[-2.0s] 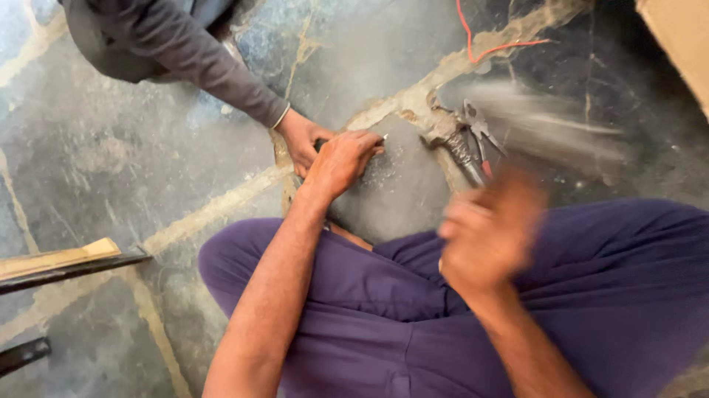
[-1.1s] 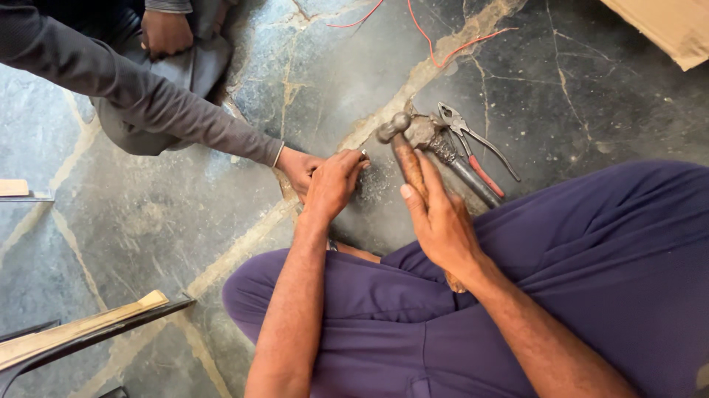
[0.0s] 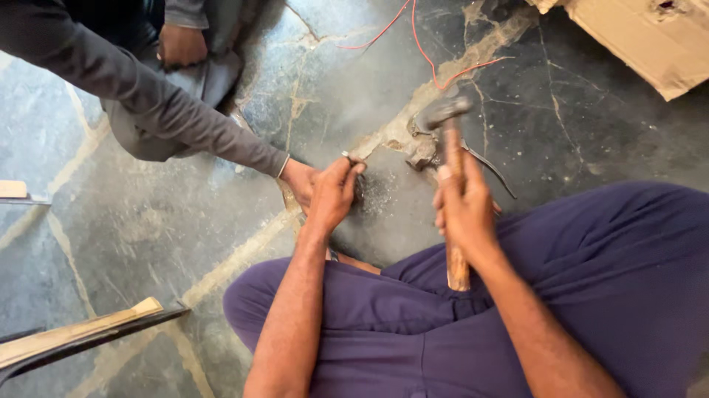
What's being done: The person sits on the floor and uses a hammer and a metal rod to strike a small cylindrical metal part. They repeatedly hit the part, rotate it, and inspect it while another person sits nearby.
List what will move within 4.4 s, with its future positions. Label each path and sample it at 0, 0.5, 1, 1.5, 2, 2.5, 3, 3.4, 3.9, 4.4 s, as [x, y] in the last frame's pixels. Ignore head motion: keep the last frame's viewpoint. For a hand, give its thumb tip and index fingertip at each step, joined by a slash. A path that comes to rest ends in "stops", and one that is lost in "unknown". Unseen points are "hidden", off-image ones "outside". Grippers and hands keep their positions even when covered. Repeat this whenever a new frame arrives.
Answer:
ball-peen hammer with wooden handle: [453, 164] [504, 151] [495, 142] [494, 165] stops
thin metal rod: [350, 160] [412, 218] [412, 218] [412, 218] [412, 218] [412, 218] [409, 225] [410, 214] [411, 200] [418, 167]
cylindrical metal part: [354, 190] [368, 198] [360, 174] [311, 233] [249, 271] [248, 277] [274, 233] [330, 204] [371, 193] [385, 197]
left hand: [360, 167]/[360, 165] [394, 205]/[380, 165] [377, 196]/[355, 157] [343, 258]/[292, 204] [284, 290]/[218, 247] [284, 294]/[217, 252] [267, 241]/[277, 202] [361, 209]/[306, 192] [384, 204]/[363, 171] [397, 212]/[377, 177]
right hand: [443, 173]/[450, 147] [481, 163]/[529, 132] [453, 178]/[487, 137] [416, 237]/[414, 225] [434, 236]/[428, 224] [431, 239]/[426, 227] [419, 233]/[424, 225] [415, 206]/[418, 196] [421, 205]/[417, 195] [420, 175]/[419, 165]

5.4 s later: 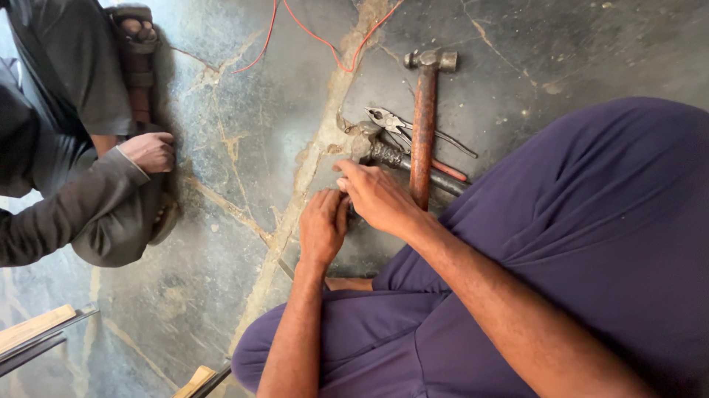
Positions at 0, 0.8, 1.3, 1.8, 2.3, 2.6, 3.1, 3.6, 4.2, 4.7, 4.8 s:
ball-peen hammer with wooden handle: [423, 127] [423, 127] [423, 127] [413, 135] [382, 204] [373, 205] [372, 194] [381, 203] [395, 201] [439, 185] [555, 226]
thin metal rod: [343, 184] [343, 183] [342, 186] [338, 195] [338, 199] [340, 195] [333, 197] [332, 195] [337, 195] stops
cylindrical metal part: [349, 212] [346, 212] [341, 216] hidden hidden hidden hidden hidden [336, 225] hidden hidden
left hand: [347, 201]/[343, 198] [346, 202]/[344, 195] [347, 200]/[345, 192] [346, 202]/[342, 195] [343, 205]/[340, 197] [345, 206]/[341, 198] [340, 206]/[336, 198] [336, 212]/[335, 202] [339, 210]/[336, 202] [334, 213]/[334, 201] [334, 219]/[336, 204]
right hand: [337, 181]/[336, 165] [341, 184]/[350, 182] [382, 121]/[403, 88] [401, 105]/[400, 97] [382, 227]/[388, 168] [379, 235]/[380, 178] [386, 232]/[393, 169] [386, 239]/[395, 187] [392, 228]/[405, 173] [390, 236]/[403, 173] [390, 259]/[400, 203]

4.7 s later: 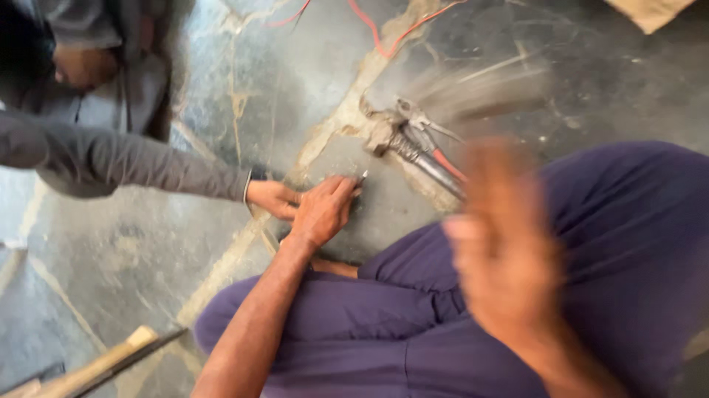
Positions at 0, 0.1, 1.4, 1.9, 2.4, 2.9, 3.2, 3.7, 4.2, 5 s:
ball-peen hammer with wooden handle: [493, 177] [596, 239] [428, 191] [429, 193] [417, 194] [413, 201] [386, 208] [406, 197] [450, 183] [579, 185]
thin metal rod: [361, 179] [362, 178] [354, 167] [347, 168] [352, 172] [359, 176] [352, 166] [338, 148] [343, 164] [356, 163]
left hand: [351, 193]/[354, 180] [349, 199]/[355, 184] [351, 185]/[351, 177] [350, 181]/[349, 174] [351, 188]/[350, 179] [351, 190]/[350, 182] [349, 194]/[350, 182] [345, 174]/[345, 165] [348, 176]/[346, 173] [344, 187]/[347, 175]
right hand: [431, 219]/[458, 158] [416, 244]/[436, 192] [423, 216]/[447, 166] [424, 215]/[448, 165] [415, 217]/[436, 167] [415, 226]/[440, 168] [383, 235]/[400, 178] [407, 221]/[407, 172] [444, 196]/[460, 149] [395, 220]/[412, 164]

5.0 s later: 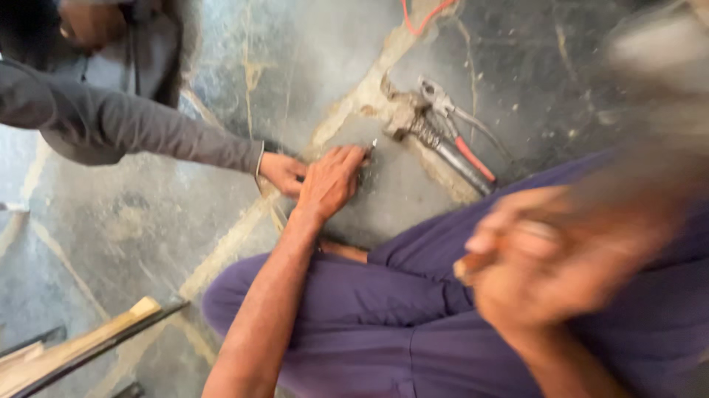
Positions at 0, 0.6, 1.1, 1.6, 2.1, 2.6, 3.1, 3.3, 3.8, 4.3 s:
ball-peen hammer with wooden handle: [609, 188] [459, 168] [454, 168] [413, 183] [396, 194] [460, 176] [452, 173] [440, 174] [459, 186] [443, 176]
thin metal rod: [370, 150] [343, 142] [355, 155] [361, 158] [355, 150] [348, 141] [354, 155] [356, 154] [363, 160] [350, 152]
left hand: [356, 175]/[361, 163] [352, 159]/[352, 153] [360, 164]/[360, 156] [353, 168]/[358, 157] [350, 168]/[354, 157] [353, 157]/[354, 151] [358, 166]/[361, 160] [360, 168]/[361, 161] [357, 174]/[362, 160] [347, 171]/[352, 161]
right hand: [414, 212]/[436, 156] [448, 188]/[470, 142] [445, 187]/[470, 142] [407, 204]/[428, 151] [393, 212]/[398, 160] [455, 183]/[455, 144] [448, 184]/[456, 140] [432, 192]/[449, 144] [433, 217]/[462, 153] [428, 189]/[451, 142]

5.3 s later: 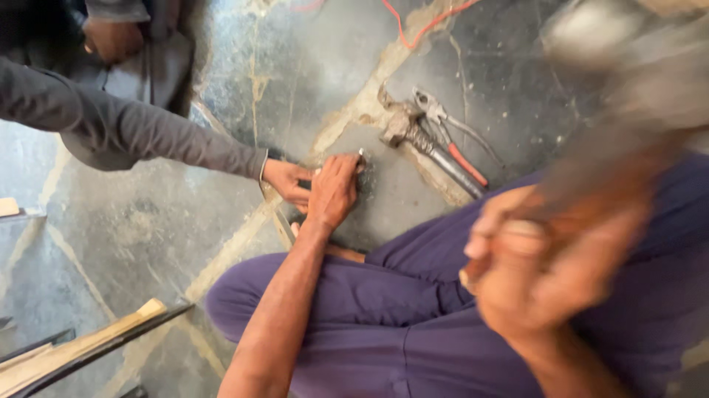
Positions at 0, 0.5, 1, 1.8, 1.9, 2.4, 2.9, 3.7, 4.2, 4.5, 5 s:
ball-peen hammer with wooden handle: [598, 177] [455, 182] [421, 187] [419, 184] [414, 189] [391, 194] [433, 182] [390, 191] [417, 189] [383, 186] [402, 180]
thin metal rod: [360, 158] [341, 154] [352, 160] [347, 160] [350, 161] [356, 164] [344, 159] [351, 159] stops
left hand: [353, 178]/[358, 166] [348, 161]/[350, 157] [356, 168]/[358, 163] [356, 169]/[354, 165] [357, 170]/[354, 166] [356, 174]/[351, 168] [352, 168]/[350, 163] stops
right hand: [433, 208]/[466, 149] [439, 192]/[469, 143] [415, 205]/[436, 157] [413, 207]/[434, 159] [409, 209]/[428, 159] [380, 209]/[396, 150] [420, 202]/[451, 148] [388, 217]/[400, 161] [395, 208]/[430, 147] [381, 202]/[389, 144] [395, 190]/[410, 139]

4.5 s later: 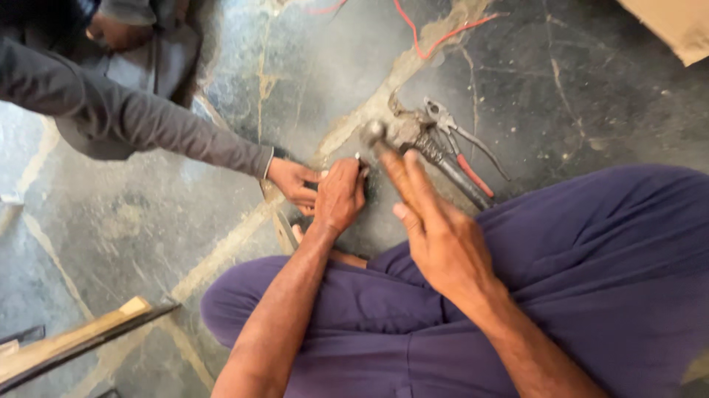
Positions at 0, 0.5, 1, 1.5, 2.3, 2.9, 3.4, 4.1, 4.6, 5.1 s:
ball-peen hammer with wooden handle: [401, 186] [429, 180] [485, 170] [467, 169] [380, 204] [475, 173] [513, 166] [393, 215] [390, 242] [390, 242]
thin metal rod: [359, 163] [358, 162] [367, 150] [360, 155] [368, 162] [367, 161] [410, 220] [410, 220] [410, 220] hidden
cylindrical metal part: hidden hidden [372, 184] [367, 183] [367, 189] [373, 191] [372, 179] [309, 237] [250, 292] [326, 205]
left hand: [364, 170]/[361, 166] [363, 168]/[361, 163] [375, 164]/[369, 161] [369, 167]/[364, 165] [374, 170]/[368, 167] [374, 169]/[368, 166] [384, 201]/[366, 152] [347, 241]/[278, 210] [292, 300]/[211, 266] [297, 203]/[322, 189]
right hand: [397, 202]/[410, 144] [409, 191]/[427, 141] [452, 171]/[463, 138] [438, 179]/[457, 138] [414, 206]/[435, 144] [473, 152]/[489, 115] [493, 131]/[501, 116] [430, 191]/[423, 143] [446, 216]/[447, 203] [408, 231]/[406, 213]

